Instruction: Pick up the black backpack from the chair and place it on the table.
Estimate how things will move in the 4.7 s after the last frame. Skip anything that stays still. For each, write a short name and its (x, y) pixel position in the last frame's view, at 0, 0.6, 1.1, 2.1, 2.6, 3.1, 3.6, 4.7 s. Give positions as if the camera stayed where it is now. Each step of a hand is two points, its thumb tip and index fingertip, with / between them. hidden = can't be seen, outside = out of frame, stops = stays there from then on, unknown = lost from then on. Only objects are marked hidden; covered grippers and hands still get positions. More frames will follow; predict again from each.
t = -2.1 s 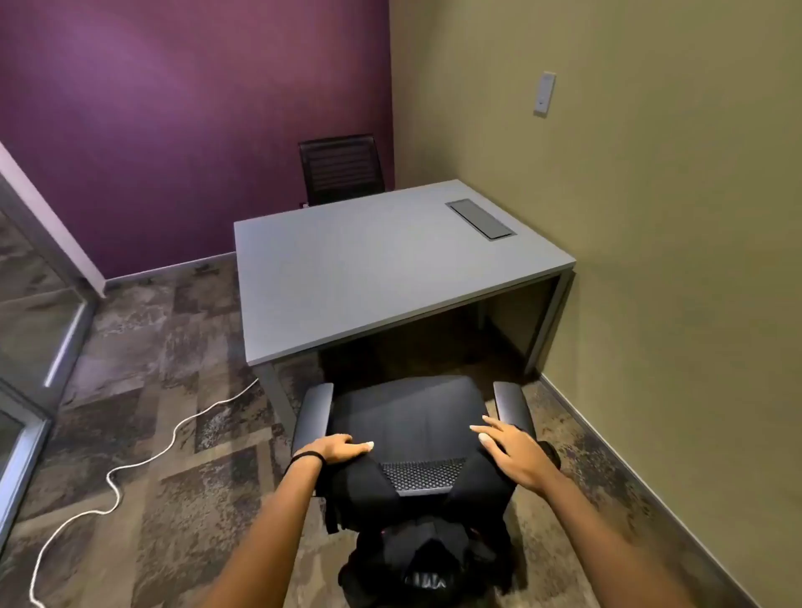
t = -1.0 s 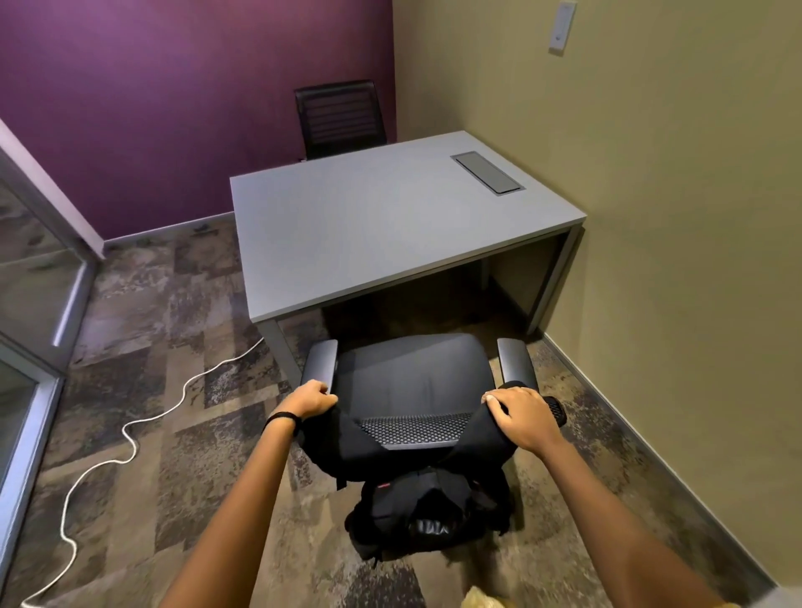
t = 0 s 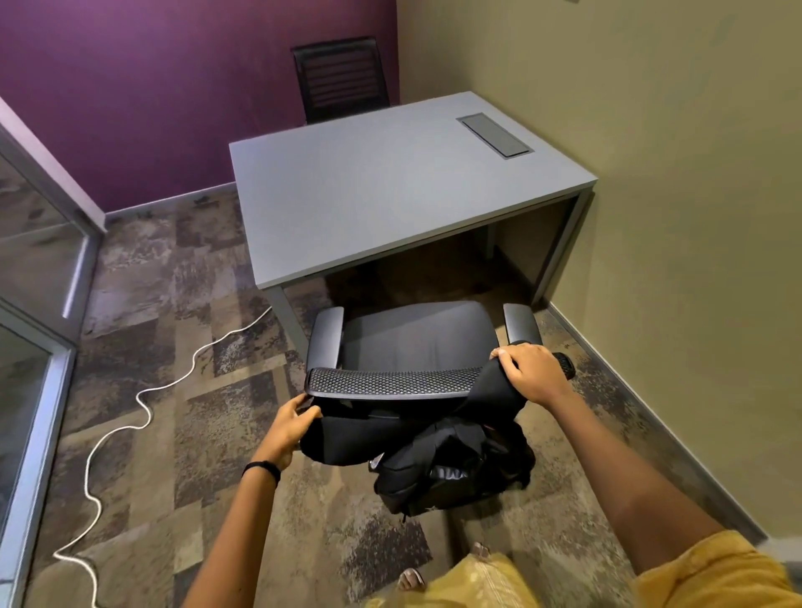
black backpack: (451, 461) (470, 475) (467, 480) (529, 467) (621, 443) (702, 363) (707, 262) (641, 60)
left hand: (320, 408)/(313, 394) (381, 417)/(376, 411) (465, 477)/(436, 423) (526, 415)/(532, 405) (630, 384)/(641, 376) (705, 314)/(714, 305) (694, 197)/(696, 194) (599, 14)/(603, 9)
right hand: (504, 353)/(494, 359) (507, 355)/(497, 361) (506, 357)/(497, 363) (577, 417)/(589, 364) (657, 429)/(655, 379) (749, 345)/(735, 309) (743, 231)/(731, 215) (642, 38)/(643, 29)

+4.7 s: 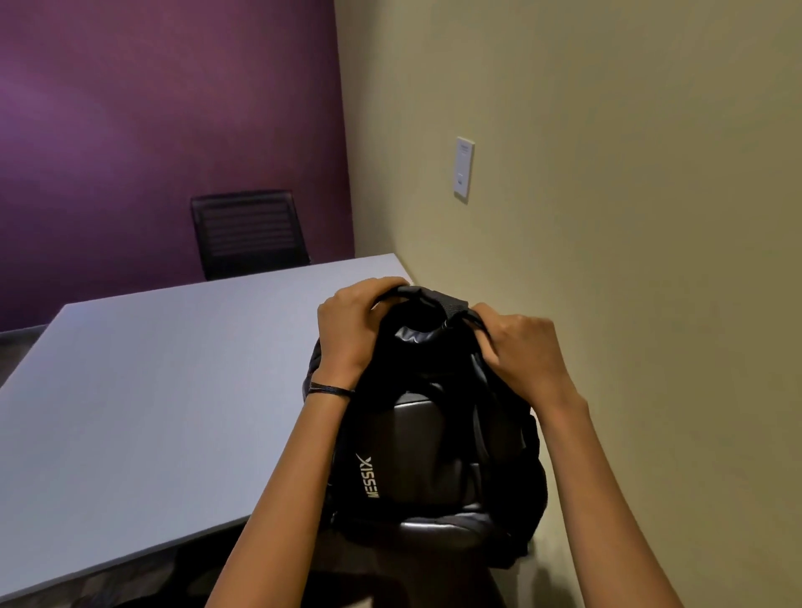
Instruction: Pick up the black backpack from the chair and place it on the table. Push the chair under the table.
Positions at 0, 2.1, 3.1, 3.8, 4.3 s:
black backpack: (429, 432) (426, 367) (441, 351) (437, 338) (438, 335)
left hand: (397, 290)/(405, 282) (403, 330)/(386, 329) (459, 329)/(440, 306) (448, 377)/(448, 369) (326, 527)/(326, 514)
right hand: (479, 334)/(479, 320) (452, 281)/(453, 276) (476, 283)/(487, 271) (462, 341)/(480, 326) (406, 475)/(419, 448)

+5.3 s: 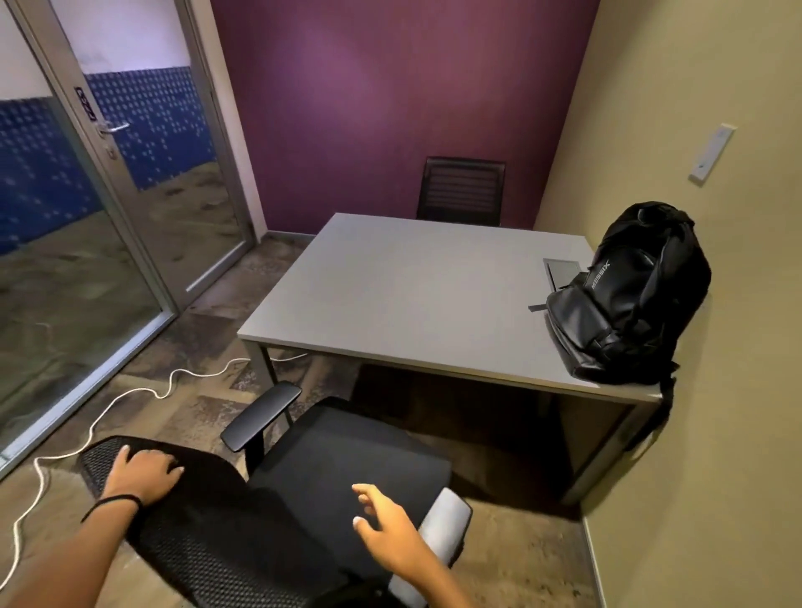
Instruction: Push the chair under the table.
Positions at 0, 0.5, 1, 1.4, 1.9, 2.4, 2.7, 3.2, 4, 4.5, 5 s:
black mesh-back office chair with armrests: (313, 508) (274, 528) (237, 519) (188, 497) (145, 505) (66, 551) (55, 550) (76, 527) (107, 530) (124, 574) outside
left hand: (182, 465)/(179, 464) (184, 473)/(189, 479) (199, 489)/(206, 488) (167, 436)/(171, 446) (142, 435)/(130, 453) (63, 462)/(72, 480) (64, 442)/(76, 463) (82, 427)/(97, 444) (89, 470)/(104, 484) (87, 503)/(73, 531) (80, 529)/(82, 554)
right hand: (350, 520)/(347, 489) outside/(225, 564) (185, 597)/(237, 536) (148, 569)/(216, 528) (219, 552)/(190, 592) outside outside (162, 596)/outside (246, 605)/outside outside outside

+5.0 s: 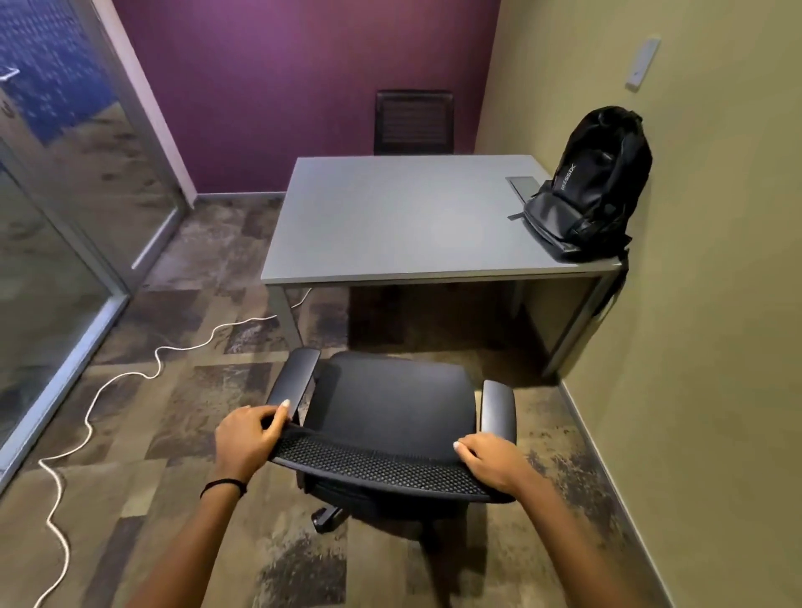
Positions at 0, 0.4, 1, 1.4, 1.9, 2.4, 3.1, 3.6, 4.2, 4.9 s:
black mesh-back office chair with armrests: (391, 432) (418, 451) (455, 454) (459, 443) (462, 436) (475, 406) (476, 344) (470, 313) (473, 293) (470, 263)
left hand: (283, 404)/(284, 427) (320, 427)/(321, 438) (365, 441)/(361, 451) (371, 440)/(370, 437) (371, 426)/(370, 429) (389, 394)/(384, 404) (402, 340)/(400, 345) (416, 303)/(410, 312) (424, 280)/(416, 292) (424, 247)/(417, 258)
right hand: (456, 442)/(467, 468) (495, 455)/(510, 485) (540, 464)/(550, 485) (545, 452)/(548, 463) (546, 436)/(549, 449) (553, 403)/(555, 416) (542, 340)/(549, 351) (538, 305)/(545, 314) (535, 276)/(540, 284) (517, 236)/(520, 245)

